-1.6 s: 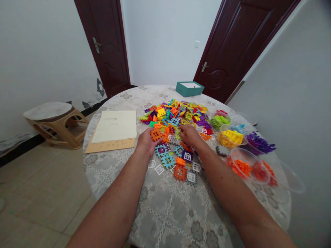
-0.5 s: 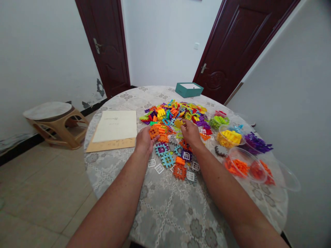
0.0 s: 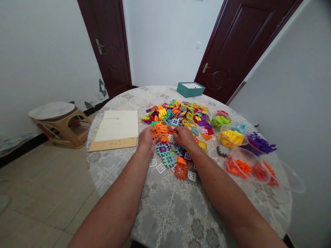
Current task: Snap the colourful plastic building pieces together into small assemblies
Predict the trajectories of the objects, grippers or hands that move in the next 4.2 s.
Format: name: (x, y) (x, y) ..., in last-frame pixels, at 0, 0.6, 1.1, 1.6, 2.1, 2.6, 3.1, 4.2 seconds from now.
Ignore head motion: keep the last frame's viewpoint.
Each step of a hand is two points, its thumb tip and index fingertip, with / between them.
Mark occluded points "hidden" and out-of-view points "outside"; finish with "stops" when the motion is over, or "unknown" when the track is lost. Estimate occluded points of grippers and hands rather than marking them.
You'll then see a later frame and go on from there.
bunch of orange building pieces: (159, 132) (161, 135) (158, 132) (159, 131) (162, 131) (182, 140) (187, 143) (186, 142)
left hand: (153, 127)/(154, 126) (163, 133)/(162, 128) (153, 130)/(150, 125) (155, 131)/(152, 125) (156, 131)/(154, 125) (179, 142)/(180, 134) (186, 149)/(188, 140) (182, 138)/(186, 137)
right hand: (176, 133)/(174, 132) (167, 135)/(166, 136) (165, 141)/(165, 137) (169, 142)/(167, 137) (171, 137)/(171, 133) (189, 146)/(190, 141) (188, 151)/(190, 144) (188, 149)/(191, 143)

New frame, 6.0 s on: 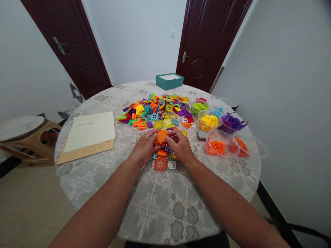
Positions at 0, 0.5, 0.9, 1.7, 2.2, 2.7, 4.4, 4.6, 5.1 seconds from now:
bunch of orange building pieces: (161, 137) (163, 136) (167, 134) (164, 136) (164, 135) (161, 134) (249, 131) (248, 141) (243, 146)
left hand: (159, 135)/(161, 131) (159, 137)/(160, 130) (158, 136)/(156, 126) (161, 143)/(161, 130) (164, 142)/(162, 130) (162, 137)/(159, 127) (152, 129)/(150, 125) (149, 129)/(148, 125) (149, 131)/(150, 129)
right hand: (167, 138)/(168, 136) (171, 135)/(172, 128) (176, 131)/(174, 127) (173, 136)/(170, 130) (172, 135)/(171, 130) (169, 136)/(170, 135) (250, 135)/(253, 126) (254, 144)/(254, 137) (243, 151)/(234, 151)

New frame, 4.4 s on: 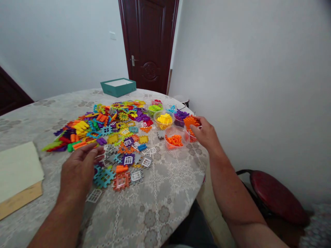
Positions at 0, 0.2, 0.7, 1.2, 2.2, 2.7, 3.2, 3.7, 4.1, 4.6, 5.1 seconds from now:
bunch of orange building pieces: (191, 123) (195, 129) (193, 135) stops
orange square frame pieces: (122, 182) (122, 182) (122, 182) (122, 182) (122, 182) (122, 183) (115, 157) (117, 157) (101, 154) stops
left hand: (100, 150)/(98, 145) (97, 151)/(95, 146) (99, 153)/(100, 150) (97, 154)/(100, 150) (114, 154)/(115, 150) (88, 151)/(85, 151) (105, 153)/(104, 148) (115, 156)/(116, 152) (102, 154)/(101, 148) stops
right hand: (192, 126)/(192, 118) (198, 131)/(197, 125) (188, 141)/(182, 143) (142, 156)/(137, 156) (121, 157)/(124, 158) (126, 187)/(120, 182) (123, 158)/(120, 153) (118, 160)/(118, 153) (141, 142)/(135, 138) (139, 145)/(137, 141) (140, 154)/(138, 154)

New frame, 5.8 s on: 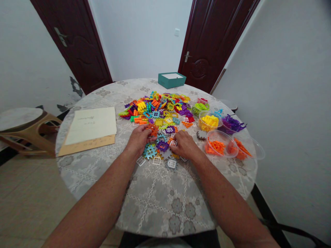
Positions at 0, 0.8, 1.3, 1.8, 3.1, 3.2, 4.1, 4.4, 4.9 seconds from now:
orange square frame pieces: (153, 131) (154, 131) (161, 134) (154, 130) (163, 136) (162, 136) (154, 132) (155, 132) (159, 136)
left hand: (153, 131)/(154, 126) (156, 130)/(156, 128) (160, 131)/(160, 129) (153, 131)/(153, 126) (161, 133)/(162, 131) (164, 137)/(165, 133) (156, 131)/(156, 129) (157, 132)/(157, 129) (160, 132)/(161, 131)
right hand: (171, 145)/(174, 141) (172, 134)/(173, 128) (167, 139)/(167, 131) (182, 131)/(179, 127) (170, 133)/(170, 137) (168, 134)/(168, 137) (187, 128)/(187, 126) (187, 128)/(186, 127) (173, 132)/(174, 131)

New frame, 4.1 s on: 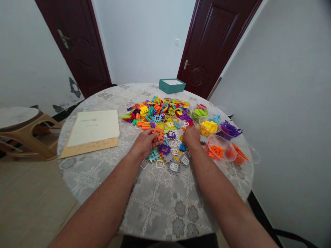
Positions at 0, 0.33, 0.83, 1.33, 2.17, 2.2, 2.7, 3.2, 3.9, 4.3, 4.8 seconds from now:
orange square frame pieces: (158, 135) (159, 135) (163, 139) (164, 141) (166, 137) (165, 137) (173, 136) (245, 132) (243, 149) (244, 152) (244, 152)
left hand: (160, 135)/(159, 132) (161, 135)/(160, 133) (164, 136)/(164, 134) (169, 142)/(170, 136) (171, 139)/(170, 134) (171, 139)/(171, 133) (172, 139)/(171, 135) (157, 128)/(155, 128) (149, 127)/(148, 126) (147, 128)/(147, 126) (146, 128)/(145, 127)
right hand: (188, 132)/(187, 130) (188, 132)/(186, 131) (176, 136)/(177, 134) (170, 140)/(171, 140) (169, 140)/(170, 136) (169, 139)/(170, 136) (176, 136)/(174, 135) (245, 135)/(250, 129) (250, 152)/(247, 148) (180, 177)/(181, 152) (166, 159)/(167, 145)

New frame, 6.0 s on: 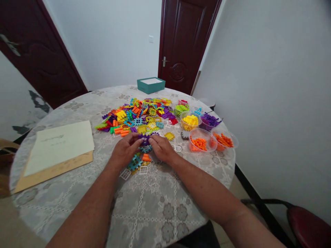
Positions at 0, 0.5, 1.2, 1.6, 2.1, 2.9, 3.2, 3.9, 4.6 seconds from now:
purple square building piece: (144, 140) (131, 135) (134, 137) (143, 140) (128, 133) (110, 134) (111, 134) (117, 133) (135, 137)
purple square building piece: (155, 136) (156, 136) (158, 132) (148, 139) (129, 133) (112, 133) (113, 134) (118, 133) (137, 137)
purple lattice building piece: (125, 154) (125, 154) (125, 154) (125, 154) (125, 154) (125, 154) (131, 149) (144, 136) (150, 136)
left hand: (144, 141)/(142, 137) (131, 136)/(129, 137) (136, 138)/(134, 139) (141, 141)/(143, 138) (129, 136)/(129, 132) (110, 135)/(109, 134) (111, 136)/(110, 134) (116, 136)/(115, 134) (136, 139)/(136, 136)
right hand: (149, 140)/(147, 144) (158, 139)/(154, 134) (159, 134)/(160, 129) (151, 141)/(149, 136) (152, 140)/(150, 135) (139, 150)/(129, 147) (135, 154)/(120, 152) (148, 143)/(144, 132) (156, 136)/(151, 138)

